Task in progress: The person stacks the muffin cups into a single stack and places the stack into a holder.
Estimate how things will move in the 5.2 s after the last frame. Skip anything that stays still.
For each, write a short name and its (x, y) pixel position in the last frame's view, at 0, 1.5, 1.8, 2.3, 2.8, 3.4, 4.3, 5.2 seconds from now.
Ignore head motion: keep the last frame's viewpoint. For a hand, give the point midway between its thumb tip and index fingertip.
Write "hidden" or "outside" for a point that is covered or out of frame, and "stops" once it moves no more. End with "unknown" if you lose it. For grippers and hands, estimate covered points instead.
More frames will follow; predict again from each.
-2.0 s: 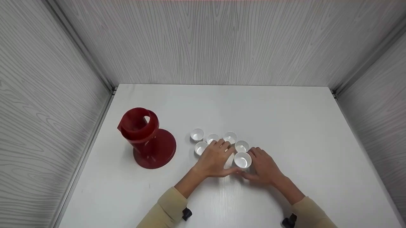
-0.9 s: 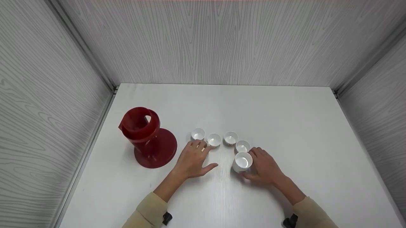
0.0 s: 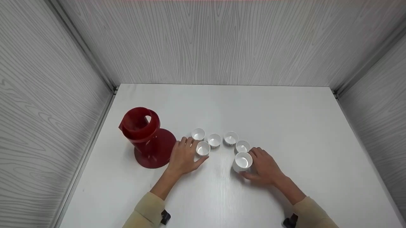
white muffin cup: (203, 149) (204, 149) (203, 149) (204, 149) (207, 150) (214, 151) (228, 154) (242, 157)
left hand: (200, 145) (200, 146) (200, 146) (201, 146) (203, 146) (211, 148) (227, 150) (239, 153)

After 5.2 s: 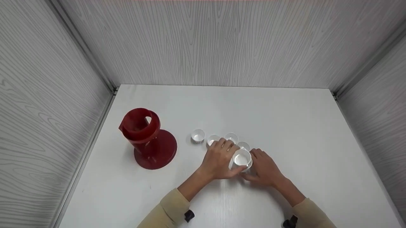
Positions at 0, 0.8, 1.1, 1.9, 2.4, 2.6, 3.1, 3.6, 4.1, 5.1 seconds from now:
left hand: (239, 154) (241, 156) (240, 157) (240, 158) (239, 157) (235, 155) (223, 151) (215, 148) (213, 142) (213, 138)

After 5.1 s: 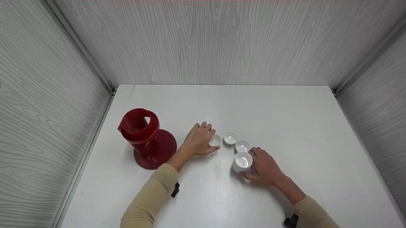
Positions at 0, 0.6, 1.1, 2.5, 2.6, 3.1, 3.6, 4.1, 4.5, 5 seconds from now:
white muffin cup: (214, 141) (214, 141) (214, 142) (216, 149) (216, 149) (220, 152) (223, 153) (226, 153) (231, 154) (236, 156)
left hand: (213, 137) (213, 137) (213, 137) (214, 145) (215, 145) (218, 148) (221, 148) (224, 150) (230, 151) (235, 153)

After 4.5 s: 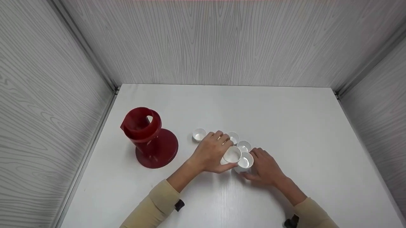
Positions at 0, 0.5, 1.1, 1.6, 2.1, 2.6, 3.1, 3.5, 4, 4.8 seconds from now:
white muffin cup: (232, 155) (237, 156) (243, 158) (245, 158) (244, 158) (244, 160) stops
left hand: (231, 152) (236, 153) (241, 154) (243, 155) (243, 155) (242, 157) (239, 157) (239, 158) (234, 155) (212, 142)

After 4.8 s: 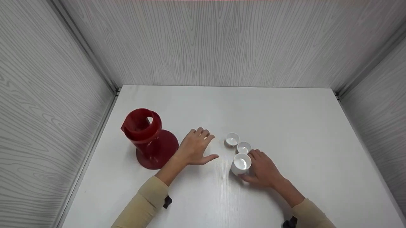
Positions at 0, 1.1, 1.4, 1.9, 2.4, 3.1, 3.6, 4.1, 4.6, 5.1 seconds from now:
white muffin cup: (199, 136) (199, 136) (199, 136) (199, 136) (200, 136) (200, 137) (201, 139) (202, 139) (205, 140) (211, 140)
left hand: (213, 143) (198, 132) (196, 132) (196, 132) (197, 133) (197, 134) (198, 136) (199, 135) (203, 136) (209, 137)

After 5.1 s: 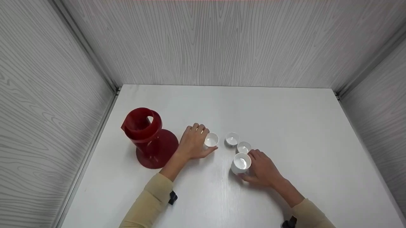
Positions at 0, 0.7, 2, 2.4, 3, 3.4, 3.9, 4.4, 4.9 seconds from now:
white muffin cup: (211, 140) (218, 142) (236, 153) (240, 156) (242, 159) stops
left hand: (209, 136) (216, 139) (235, 150) (238, 154) (240, 157) stops

